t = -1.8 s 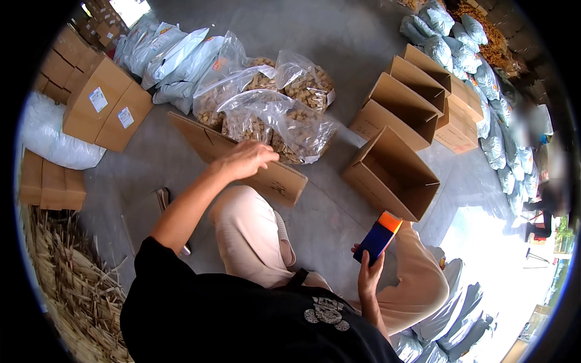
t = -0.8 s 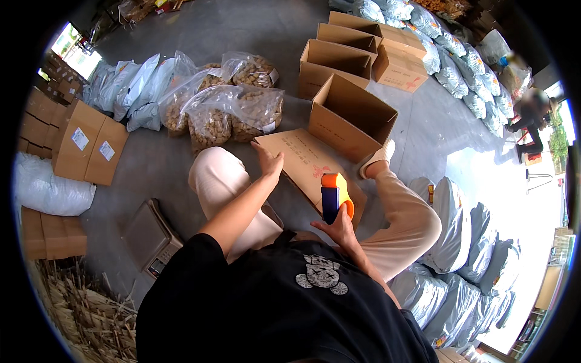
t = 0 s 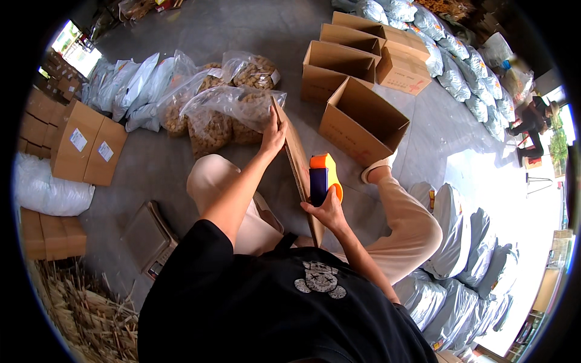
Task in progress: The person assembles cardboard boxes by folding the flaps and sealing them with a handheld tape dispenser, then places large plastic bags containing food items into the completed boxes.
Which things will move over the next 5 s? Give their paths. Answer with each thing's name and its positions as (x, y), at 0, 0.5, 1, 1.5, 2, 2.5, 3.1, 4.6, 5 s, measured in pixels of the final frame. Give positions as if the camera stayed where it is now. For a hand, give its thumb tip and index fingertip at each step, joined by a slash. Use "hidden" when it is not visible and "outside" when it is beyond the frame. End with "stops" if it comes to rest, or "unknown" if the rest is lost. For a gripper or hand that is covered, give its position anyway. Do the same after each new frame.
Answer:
blue and orange tape dispenser: (324, 180) (364, 179) (405, 182) (343, 193) (339, 191) (343, 201) (341, 204) (368, 198) (360, 195)
brown cardboard box: (298, 171) (315, 170) (315, 186) (334, 203) (334, 200) (339, 201) (336, 204) (332, 204) (331, 204)
left hand: (286, 123)/(269, 105) (286, 128)/(271, 115) (267, 151)/(280, 131) (290, 163)/(309, 144) (296, 162)/(305, 147) (305, 162)/(313, 149) (315, 210)/(315, 176) (321, 178)/(311, 164) (320, 181)/(310, 167)
right hand: (302, 206)/(324, 193) (345, 193)/(359, 190) (385, 189)/(399, 191) (335, 207)/(340, 192) (326, 202)/(338, 189) (329, 209)/(332, 211) (328, 213)/(329, 206) (363, 200)/(358, 202) (353, 198)/(351, 202)

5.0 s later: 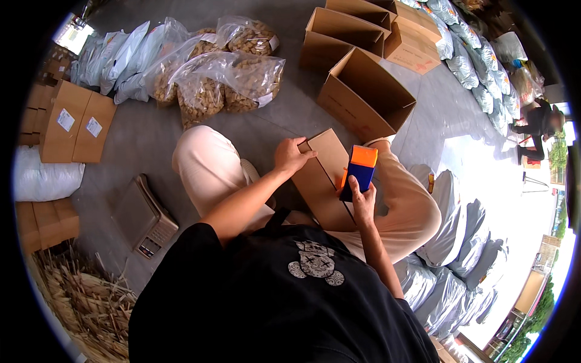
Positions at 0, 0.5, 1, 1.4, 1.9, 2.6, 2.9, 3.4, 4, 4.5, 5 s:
blue and orange tape dispenser: (359, 172) (335, 152) (329, 175) (330, 175) (328, 174) (327, 175) (327, 173) (327, 175) (326, 170) (330, 180) (330, 181)
left hand: (316, 154)/(305, 138) (313, 152)/(304, 141) (310, 140)/(308, 145) (320, 147)/(322, 150) (318, 141)/(321, 151) (325, 145)/(321, 151) (323, 140)/(319, 147) (326, 144)/(320, 151) (314, 137)/(313, 140) (296, 129)/(293, 131) (298, 143)/(288, 145)
right hand: (351, 176)/(348, 179) (346, 155)/(335, 163) (335, 180)/(332, 185) (335, 179)/(331, 184) (333, 179)/(329, 183) (332, 179)/(329, 184) (332, 178)/(329, 183) (332, 179)/(328, 183) (331, 179)/(331, 181) (333, 188)/(335, 191) (333, 189)/(336, 194)

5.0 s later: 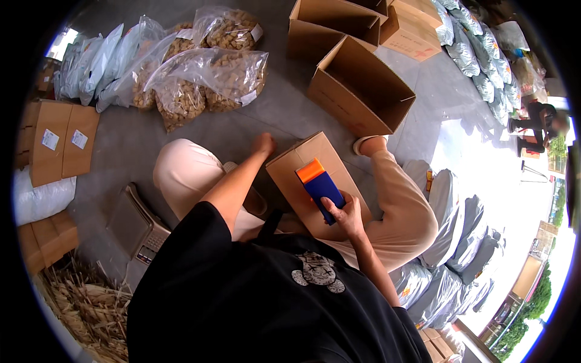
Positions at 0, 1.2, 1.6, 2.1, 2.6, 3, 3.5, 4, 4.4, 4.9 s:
blue and orange tape dispenser: (320, 189) (342, 222) (335, 194) (309, 155) (362, 189) (395, 212) (323, 176) (342, 162) (360, 163) (440, 171)
brown cardboard box: (318, 185) (323, 191) (308, 168) (278, 144) (276, 143) (275, 140) (270, 139) (270, 137) (287, 152) (346, 120)
left hand: (287, 141)/(276, 143) (310, 148)/(295, 149) (288, 122)/(274, 109) (270, 131)/(240, 92) (269, 126)/(238, 92) (270, 127)/(240, 89) (264, 127)/(237, 87) (264, 130)/(237, 89) (264, 124)/(245, 111) (221, 118)/(233, 102)
right hand: (324, 199)/(327, 201) (345, 230)/(348, 229) (341, 203)/(352, 190) (324, 164)/(332, 151) (373, 196)/(373, 192) (403, 222)/(405, 216) (316, 177)/(330, 173) (332, 163)/(337, 169) (346, 170)/(347, 175) (411, 185)/(418, 179)

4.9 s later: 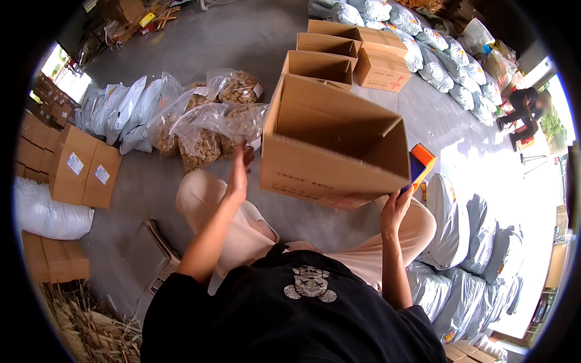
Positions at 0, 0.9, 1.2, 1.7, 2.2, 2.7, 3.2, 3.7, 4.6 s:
blue and orange tape dispenser: (419, 166) (393, 133) (400, 133) (388, 126) (392, 133) (400, 139) (396, 137) (391, 138) (377, 137)
brown cardboard box: (334, 145) (313, 179) stops
clear plastic bag of food pieces: (243, 125) (240, 125) (238, 134) (237, 119) (278, 82) (338, 151) (351, 162) (321, 157) (317, 185)
left hand: (237, 147)/(245, 140) (236, 129)/(225, 127) (213, 130)/(206, 138) (223, 101)/(223, 100) outside (335, 81)/(338, 82) (344, 109)/(349, 111) (295, 111)/(287, 111) (303, 194)/(296, 186)
right hand: (397, 184)/(404, 181) (390, 154)/(395, 141) (400, 149)/(400, 140) (387, 142)/(386, 134) (391, 143)/(385, 139) (396, 147)/(391, 142) (393, 147)/(390, 143) (388, 149)/(385, 145) (378, 150)/(376, 143)

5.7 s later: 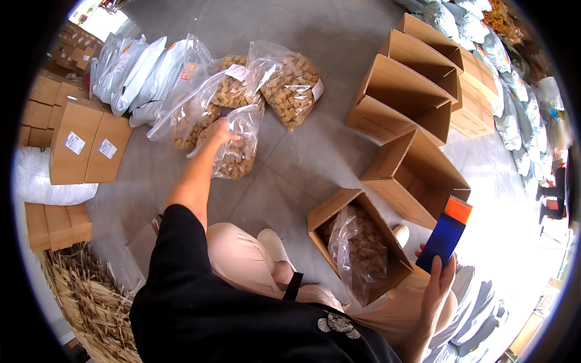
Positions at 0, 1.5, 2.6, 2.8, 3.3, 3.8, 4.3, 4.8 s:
blue and orange tape dispenser: (444, 235) (483, 285) (480, 279) (477, 275) (475, 269) (474, 268) (469, 255) (471, 245)
brown cardboard box: (416, 177) (416, 177) (415, 196) (414, 200) (410, 195) (415, 186) stops
clear plastic bag of food pieces: (233, 145) (498, 226) (416, 192) stops
left hand: (237, 133)/(226, 115) (518, 146)/(519, 144) (411, 191)/(430, 153) (403, 194)/(408, 157) (382, 193)/(385, 176) (383, 182)/(379, 173) (238, 126)/(227, 104) (252, 68)/(246, 72)
right hand: (440, 257)/(440, 244) (476, 296)/(477, 279) (474, 294)/(473, 276) (470, 291)/(472, 272) (468, 284)/(468, 266) (470, 285)/(469, 265) (464, 274)/(462, 262) (467, 263)/(464, 253)

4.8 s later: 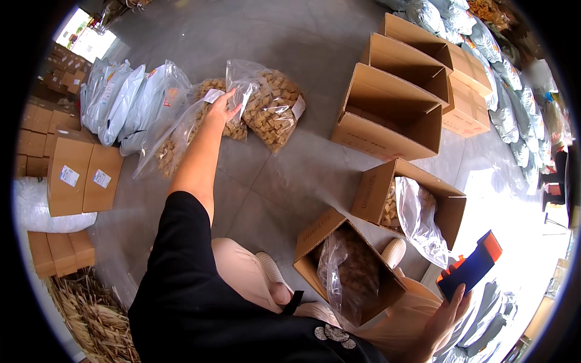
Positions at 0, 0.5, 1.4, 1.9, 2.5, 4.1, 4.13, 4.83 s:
blue and orange tape dispenser: (469, 266) (469, 267) (470, 287) (474, 290) (471, 283) (455, 271) (455, 270) (448, 269)
brown cardboard box: (388, 113) (388, 113) (388, 113) (388, 113) (394, 123) (253, 201) (248, 198) (238, 184)
clear plastic bag of food pieces: (269, 104) (272, 101) (462, 92) (401, 106) (390, 103) (249, 200) (247, 196) (225, 180)
left hand: (236, 89)/(230, 93) (245, 69)/(249, 77) unknown
right hand: (464, 286)/(463, 273) (464, 288)/(462, 271) (463, 306)/(463, 287) (467, 309)/(466, 291) (463, 304)/(463, 283) (456, 289)/(452, 271) (455, 288)/(451, 271) (451, 287)/(446, 269)

